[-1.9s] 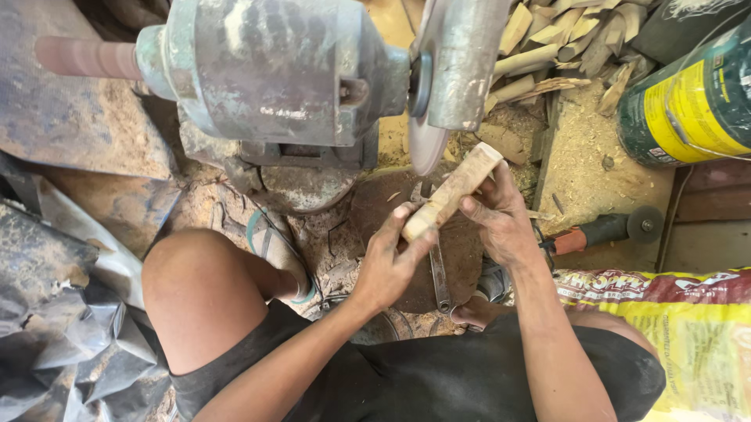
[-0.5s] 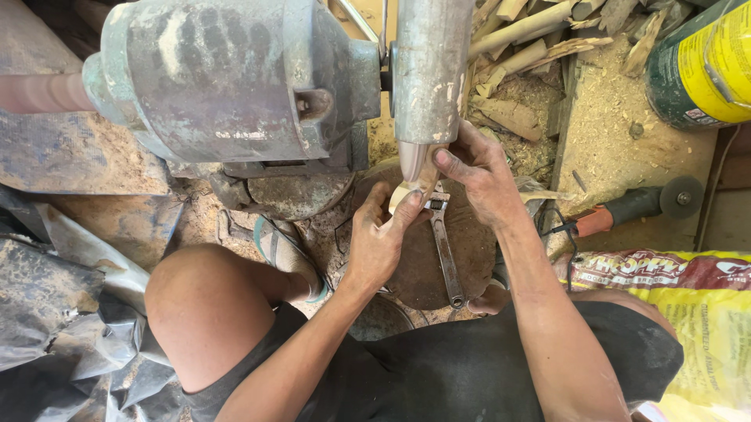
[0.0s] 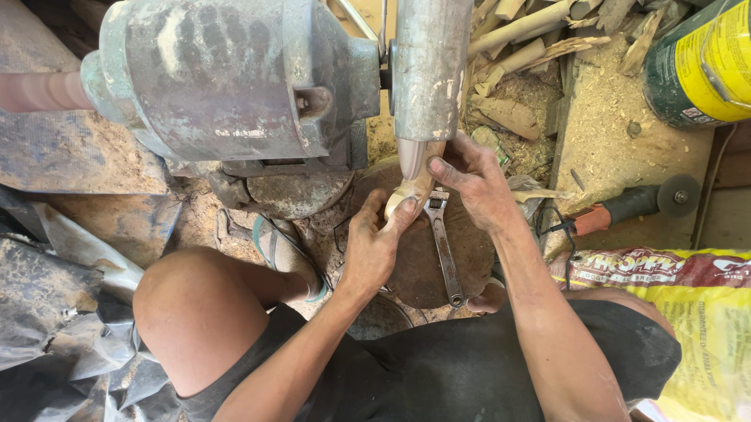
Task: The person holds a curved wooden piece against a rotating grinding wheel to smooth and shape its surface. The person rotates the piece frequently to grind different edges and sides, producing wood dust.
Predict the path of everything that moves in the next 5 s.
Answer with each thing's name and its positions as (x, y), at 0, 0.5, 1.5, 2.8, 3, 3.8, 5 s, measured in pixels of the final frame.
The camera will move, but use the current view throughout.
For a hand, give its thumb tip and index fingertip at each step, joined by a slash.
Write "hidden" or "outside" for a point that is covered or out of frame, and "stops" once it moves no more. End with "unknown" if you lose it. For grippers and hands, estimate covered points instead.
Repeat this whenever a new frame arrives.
left hand: (410, 199)/(408, 198) (404, 218)/(404, 216) (422, 199)/(410, 186) (413, 204)/(411, 203) (411, 209)/(409, 211) (413, 241)/(395, 224) (416, 199)/(408, 190)
right hand: (430, 169)/(424, 137) (424, 186)/(427, 141) (440, 159)/(440, 109) (430, 169)/(425, 136) (426, 175)/(426, 138) (432, 200)/(430, 159) (435, 165)/(438, 116)

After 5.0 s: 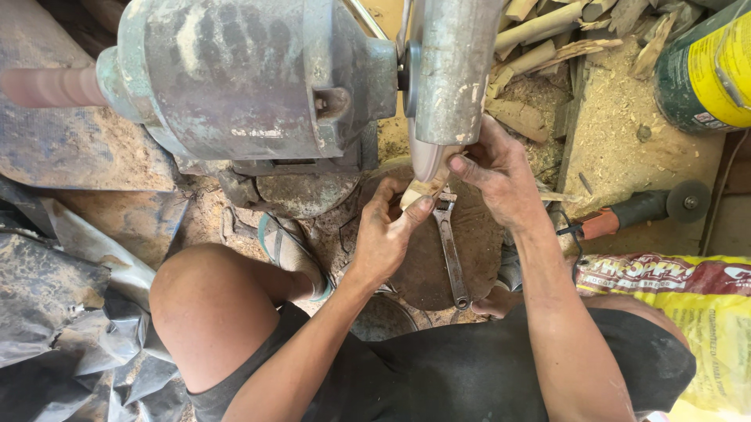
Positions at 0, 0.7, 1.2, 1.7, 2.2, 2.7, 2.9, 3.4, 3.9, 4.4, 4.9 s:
left hand: (428, 200)/(419, 191) (435, 197)/(422, 189) (423, 201)/(415, 195) (416, 214)/(413, 214) (412, 228)/(411, 229) (427, 206)/(425, 194) (423, 196)/(423, 187) (424, 192)/(425, 181) (425, 192)/(426, 180) (425, 193)/(427, 182) (421, 196)/(421, 186)
right hand: (448, 167)/(451, 117) (456, 161)/(461, 109) (445, 170)/(444, 129) (437, 185)/(436, 144) (434, 197)/(444, 150) (456, 168)/(455, 127) (460, 160)/(454, 123) (457, 155)/(448, 124) (457, 152)/(448, 123) (458, 155)/(448, 123) (453, 164)/(446, 132)

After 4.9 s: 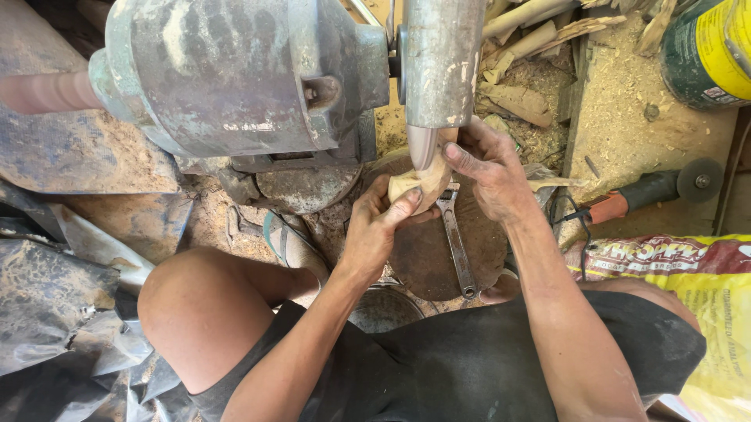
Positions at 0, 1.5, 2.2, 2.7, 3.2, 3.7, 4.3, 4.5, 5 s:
curved wooden piece: (432, 178) (433, 179) (430, 183) (437, 167) (436, 169) (435, 177) (446, 200) (464, 238) (447, 213)
left hand: (416, 189)/(418, 179) (410, 198)/(416, 192) (411, 218)/(412, 207) (421, 178)/(424, 168) (419, 183)/(424, 175) (412, 199)/(419, 194) (409, 247)/(410, 222) (416, 251)/(427, 212) (422, 249)/(428, 231)
right hand: (447, 154)/(440, 122) (444, 162)/(437, 124) (443, 180)/(443, 138) (447, 132)/(436, 99) (445, 146)/(432, 108) (442, 160)/(429, 133) (494, 179)/(456, 173) (474, 206)/(433, 220) (469, 198)/(472, 159)

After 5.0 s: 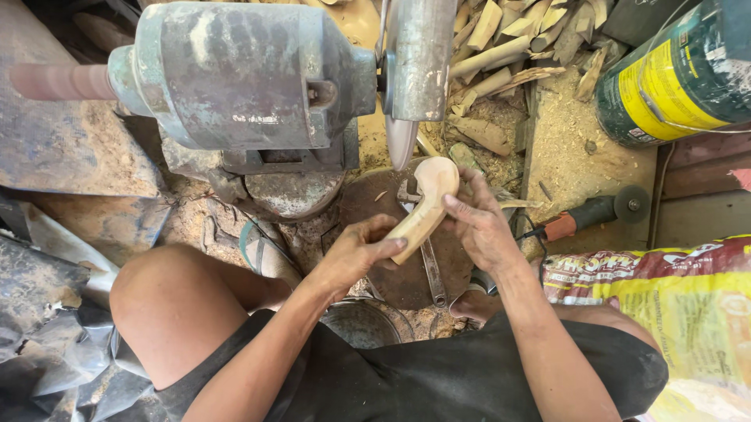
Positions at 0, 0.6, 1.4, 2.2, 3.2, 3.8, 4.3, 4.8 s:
curved wooden piece: (427, 211) (412, 187) (403, 179) (400, 181) (396, 182) (399, 189) (398, 182) (395, 184)
left hand: (406, 241)/(409, 229) (382, 200)/(380, 187) (374, 191)/(368, 177) (369, 187)/(366, 175) (362, 185)/(365, 175) (373, 191)/(376, 185) (373, 186)/(378, 179) (367, 184)/(375, 179)
right hand: (447, 196)/(449, 165) (441, 181)/(438, 150) (429, 173)/(431, 141) (426, 177)/(430, 146) (421, 178)/(426, 151) (428, 186)/(428, 160) (425, 178)/(427, 150) (422, 183)/(427, 156)

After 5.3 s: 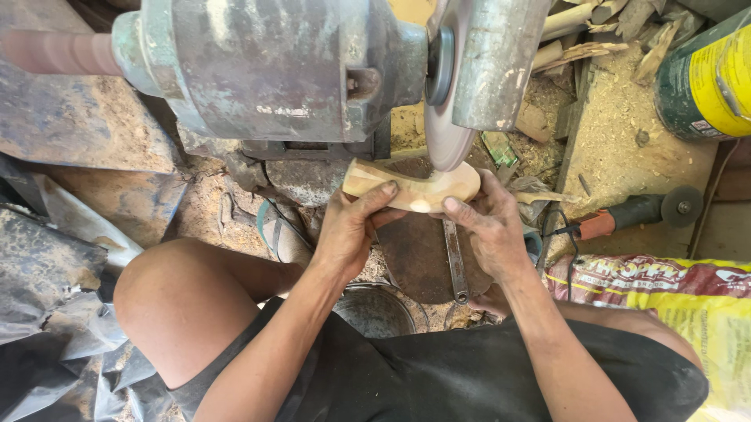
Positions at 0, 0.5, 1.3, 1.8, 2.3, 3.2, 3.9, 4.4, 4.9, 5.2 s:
curved wooden piece: (414, 192) (424, 181) (419, 186) (428, 177) (421, 179) (414, 182) (411, 181) (415, 190) (467, 187) (473, 187)
left hand: (388, 186)/(386, 176) (397, 182)/(401, 170) (397, 186)/(394, 173) (403, 183)/(404, 168) (392, 180)/(395, 170) (386, 177)/(390, 168) (389, 173)/(390, 164) (389, 188)/(383, 175) (441, 215)/(436, 215) (448, 222)/(452, 213)
right hand: (449, 202)/(450, 173) (458, 181)/(460, 146) (454, 192)/(458, 158) (463, 176)/(466, 141) (454, 181)/(458, 145) (447, 188)/(453, 158) (450, 184)/(449, 154) (454, 198)/(455, 167) (506, 169)/(498, 146) (524, 161)/(497, 142)

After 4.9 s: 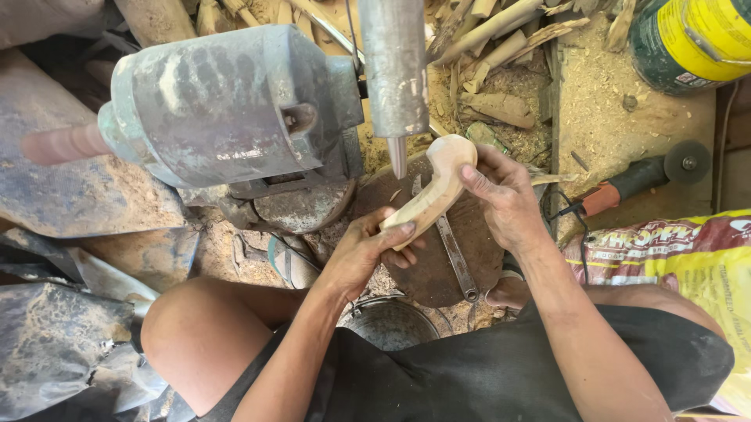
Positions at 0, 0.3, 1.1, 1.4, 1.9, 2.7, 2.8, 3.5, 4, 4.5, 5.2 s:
curved wooden piece: (434, 195) (438, 194) (426, 191) (427, 191) (421, 196) (423, 195) (420, 197) (412, 193) (428, 188) (416, 171) (423, 169)
left hand: (411, 226)/(413, 226) (417, 231)/(426, 221) (427, 225)/(414, 206) (429, 224)/(412, 203) (441, 234)/(413, 206) (441, 231)/(419, 218) (439, 227)/(427, 219) (428, 209)/(422, 203) (445, 237)/(447, 218) (423, 198)/(429, 194) (432, 199)/(439, 192)
right hand: (465, 172)/(457, 150) (479, 161)/(455, 147) (454, 178)/(443, 144) (452, 179)/(440, 143) (449, 178)/(430, 142) (454, 173)/(433, 148) (433, 189)/(429, 148) (416, 168)/(411, 138) (431, 166)/(432, 138) (416, 132)/(406, 136) (418, 125)/(411, 101)

